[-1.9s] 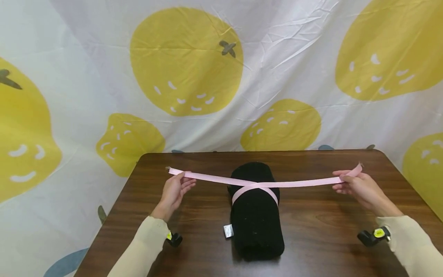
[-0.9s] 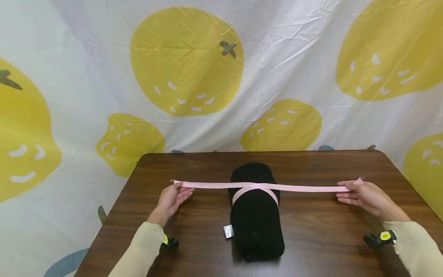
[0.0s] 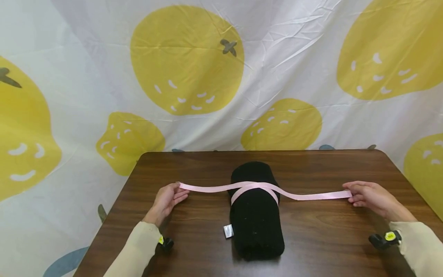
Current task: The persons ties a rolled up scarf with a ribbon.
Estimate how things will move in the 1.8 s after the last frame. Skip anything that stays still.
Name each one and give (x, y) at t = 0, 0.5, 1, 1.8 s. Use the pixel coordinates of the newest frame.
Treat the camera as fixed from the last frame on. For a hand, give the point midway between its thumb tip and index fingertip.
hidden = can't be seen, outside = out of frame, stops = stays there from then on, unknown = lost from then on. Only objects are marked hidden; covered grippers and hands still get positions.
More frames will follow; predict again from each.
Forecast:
left hand: (186, 181) (187, 178) (216, 174) (244, 177)
right hand: (341, 185) (343, 175) (310, 170) (270, 178)

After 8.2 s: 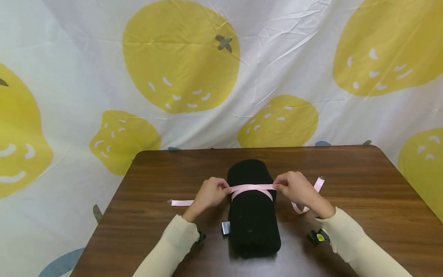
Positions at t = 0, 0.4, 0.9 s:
left hand: (233, 188) (232, 183) (232, 176)
right hand: (273, 184) (273, 182) (272, 175)

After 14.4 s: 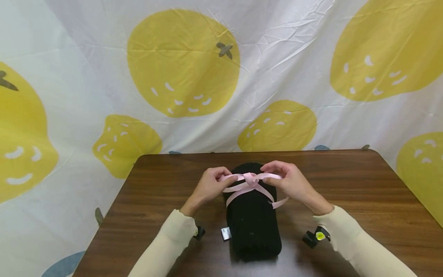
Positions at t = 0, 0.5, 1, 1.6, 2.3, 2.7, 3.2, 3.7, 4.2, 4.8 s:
pink satin ribbon: (251, 179) (251, 180) (251, 181) (251, 183) (253, 185) (253, 186) stops
left hand: (237, 177) (234, 178) (231, 178) (226, 179) (221, 181) (220, 183) (219, 185) (217, 188) (218, 191) (209, 190)
right hand: (262, 173) (267, 173) (270, 174) (276, 175) (286, 176) (292, 178) (295, 181) (296, 186) (294, 190) (303, 189)

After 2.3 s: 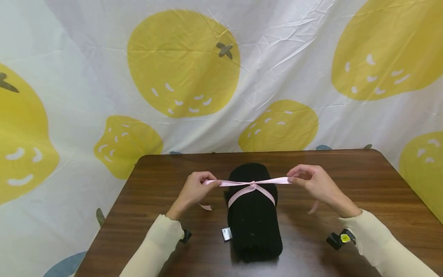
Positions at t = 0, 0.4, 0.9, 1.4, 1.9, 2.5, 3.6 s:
left hand: (222, 181) (220, 183) (219, 185) (218, 188) (219, 192) (210, 190) (196, 196)
right hand: (287, 177) (293, 178) (296, 181) (297, 186) (295, 191) (304, 189) (322, 195)

